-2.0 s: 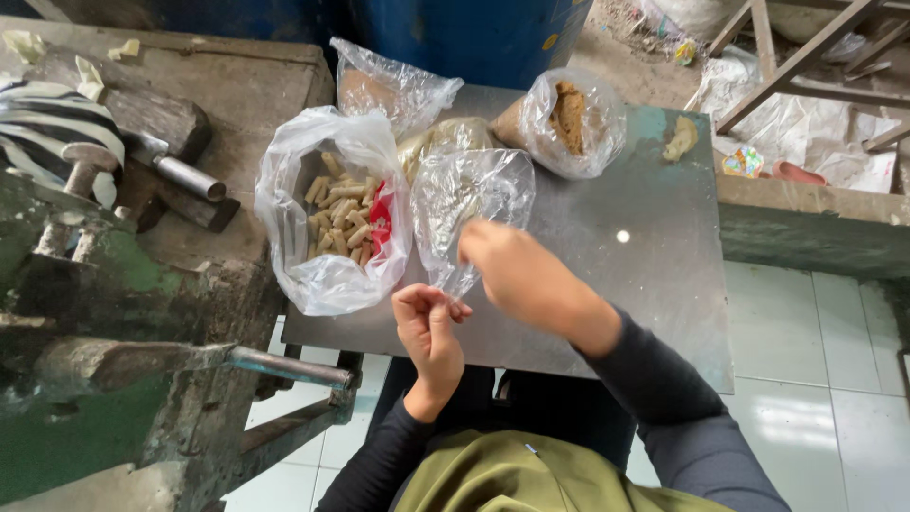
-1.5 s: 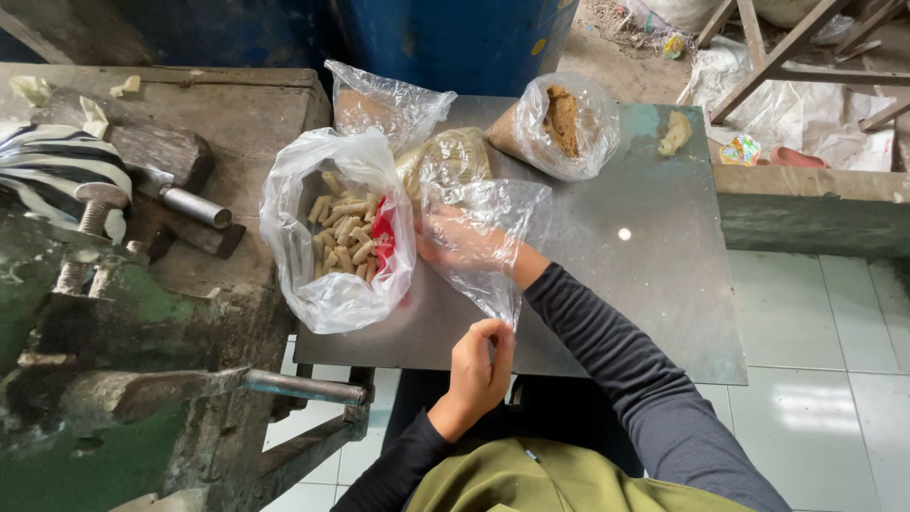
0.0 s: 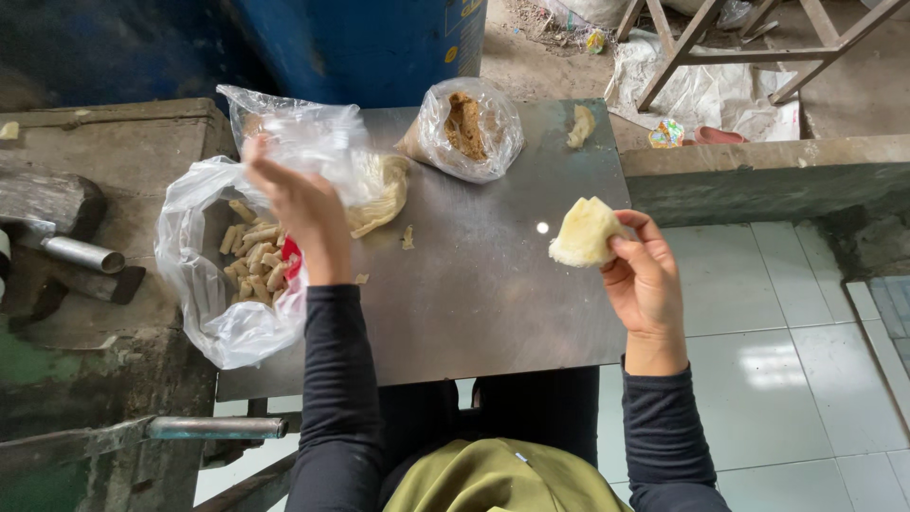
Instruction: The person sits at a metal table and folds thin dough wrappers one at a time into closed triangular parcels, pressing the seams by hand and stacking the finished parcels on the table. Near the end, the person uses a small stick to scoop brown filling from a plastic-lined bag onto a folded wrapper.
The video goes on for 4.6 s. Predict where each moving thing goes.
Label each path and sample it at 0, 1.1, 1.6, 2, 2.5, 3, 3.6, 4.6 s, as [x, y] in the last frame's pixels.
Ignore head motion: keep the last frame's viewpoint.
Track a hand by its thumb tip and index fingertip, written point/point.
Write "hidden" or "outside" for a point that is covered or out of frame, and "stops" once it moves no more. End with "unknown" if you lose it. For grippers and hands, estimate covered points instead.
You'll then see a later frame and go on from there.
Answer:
empty clear plastic bag: [316, 154] [308, 181] stops
stack of pale dough wrappers: [584, 233] [560, 216] [620, 197] [570, 164] [557, 153] [518, 193] [525, 175] [489, 221]
left hand: [303, 178]/[278, 149] [420, 277]/[397, 250] [434, 184]/[432, 165] [424, 179]/[426, 172] [421, 174]/[426, 169] [466, 188]/[467, 183] [476, 190]/[477, 185] [457, 188]/[507, 214]
right hand: [619, 239]/[621, 217] [581, 221]/[576, 207] [618, 209]/[613, 193] [550, 187]/[542, 173] [574, 162]/[583, 159] [528, 168]/[538, 139] [536, 162]/[538, 125] [502, 239]/[500, 226]

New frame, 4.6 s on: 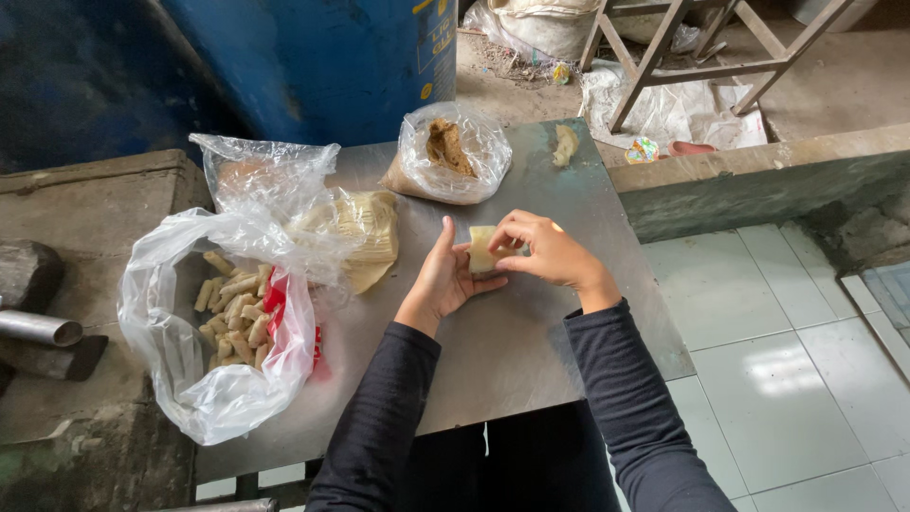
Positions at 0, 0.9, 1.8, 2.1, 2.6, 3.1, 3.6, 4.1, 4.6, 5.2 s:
left hand: [446, 218]/[500, 240] [446, 216]/[504, 246] [475, 252]/[498, 251] [475, 251]/[498, 251] [472, 249]/[496, 250] [473, 250]/[494, 251] [472, 256]/[491, 251] [465, 253]/[484, 255] [463, 245]/[468, 245] [463, 244]/[469, 243]
right hand: [500, 265]/[496, 252] [497, 259]/[496, 253] [500, 250]/[501, 252] [500, 251]/[501, 252] [499, 260]/[500, 258] [500, 261]/[500, 259] [503, 244]/[501, 244] [571, 182]/[557, 182] [548, 188]/[536, 179] [537, 196]/[527, 191]

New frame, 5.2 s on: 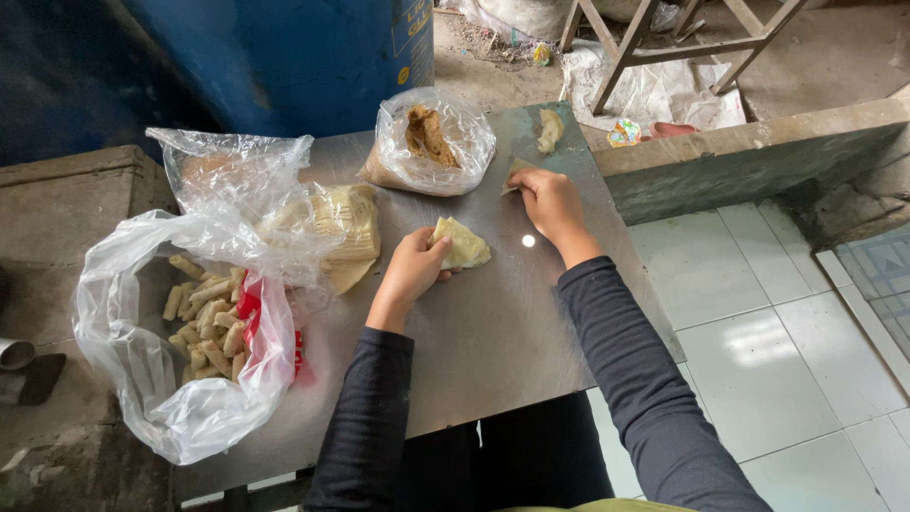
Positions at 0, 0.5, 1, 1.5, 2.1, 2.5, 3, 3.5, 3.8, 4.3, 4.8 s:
stack of pale dough wrappers: [461, 245] [452, 248] [452, 252] [473, 246] [477, 253] [474, 251] [436, 224] [447, 235] stops
thin dough wrapper: hidden hidden hidden hidden hidden hidden hidden [495, 216] [530, 183] [552, 175] [519, 177]
left hand: [448, 236]/[454, 235] [436, 227]/[445, 234] [436, 253]/[438, 234] [457, 230]/[465, 229] [445, 233]/[460, 218] [464, 231]/[468, 214] [419, 215]/[425, 202] [427, 221]/[433, 213] stops
right hand: [522, 185]/[513, 180] [456, 250]/[447, 212] [456, 243]/[447, 230] [474, 216]/[479, 206] [476, 249]/[470, 224] [471, 229]/[469, 225] [468, 286]/[475, 263] [509, 203]/[500, 202] [541, 171]/[541, 168] [572, 156]/[562, 154] [519, 190]/[516, 184]

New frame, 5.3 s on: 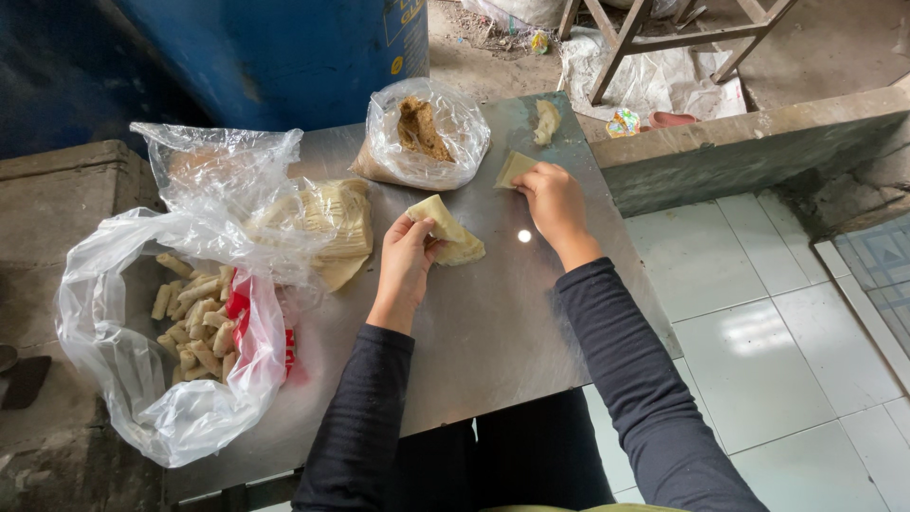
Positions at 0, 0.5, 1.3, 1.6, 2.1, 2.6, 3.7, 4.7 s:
left hand: [427, 218]/[435, 209] [432, 218]/[439, 209] [460, 223]/[461, 209] [461, 221]/[460, 206] [459, 219]/[461, 211] [452, 213]/[456, 212] [449, 214]/[454, 210] [435, 211]/[444, 207]
right hand: [521, 187]/[515, 181] [523, 189]/[517, 184] [473, 230]/[471, 220] [477, 227]/[475, 216] [477, 220]/[475, 217] [484, 203]/[478, 205] [474, 209]/[471, 210] [538, 181]/[527, 174]

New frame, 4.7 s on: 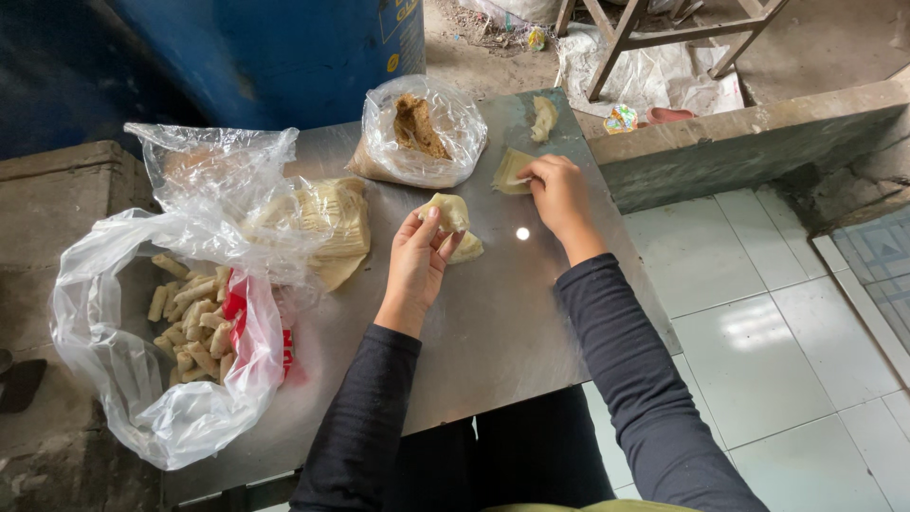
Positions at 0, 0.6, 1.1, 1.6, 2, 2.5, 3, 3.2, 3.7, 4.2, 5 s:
thin dough wrapper: [513, 172] [512, 173] [532, 167] [532, 167] hidden hidden hidden hidden hidden hidden hidden
thin dough wrapper: hidden hidden hidden [481, 194] [518, 176] [517, 177] [530, 169] stops
left hand: [432, 209]/[441, 205] [436, 211]/[446, 208] [456, 225]/[459, 205] [448, 214]/[452, 210] [441, 212]/[444, 211] [442, 211]/[446, 209] [449, 215]/[456, 212] [461, 225]/[464, 209] [466, 220]/[458, 208] [466, 222]/[454, 208] [436, 215]/[438, 199]
right hand: [536, 178]/[525, 171] [532, 189]/[519, 184] [486, 222]/[488, 190] [496, 187]/[486, 186] [540, 176]/[534, 170] [535, 189]/[525, 185] [492, 205]/[497, 191] [477, 229]/[478, 209] [470, 211]/[469, 204] [474, 221]/[461, 205] [489, 199]/[478, 191]

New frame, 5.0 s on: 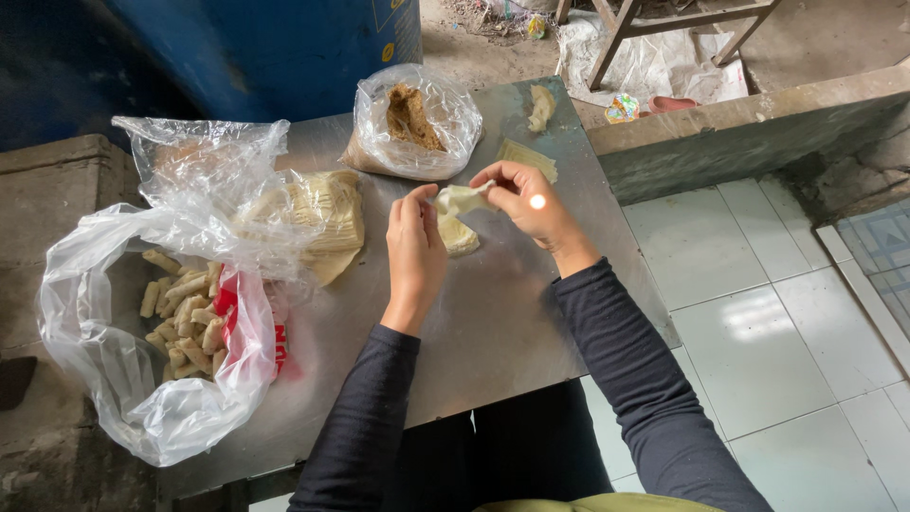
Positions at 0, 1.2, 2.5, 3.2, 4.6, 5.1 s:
stack of pale dough wrappers: [456, 235] [456, 235] [456, 235] [444, 234] [461, 222] [453, 215]
thin dough wrapper: [464, 198] [516, 171] [526, 172] stops
crumpled dough scrap: hidden [452, 209] [347, 198] [373, 230] stops
left hand: [432, 208]/[433, 193] [447, 208]/[442, 207] [360, 191]/[350, 174] [428, 224]/[417, 230] [448, 214]/[455, 212] [428, 210]/[437, 210]
right hand: [485, 193]/[474, 184] [534, 190]/[533, 182] [472, 204]/[476, 199] [444, 258]/[436, 227] [462, 226]/[471, 220] [549, 155]/[548, 150]

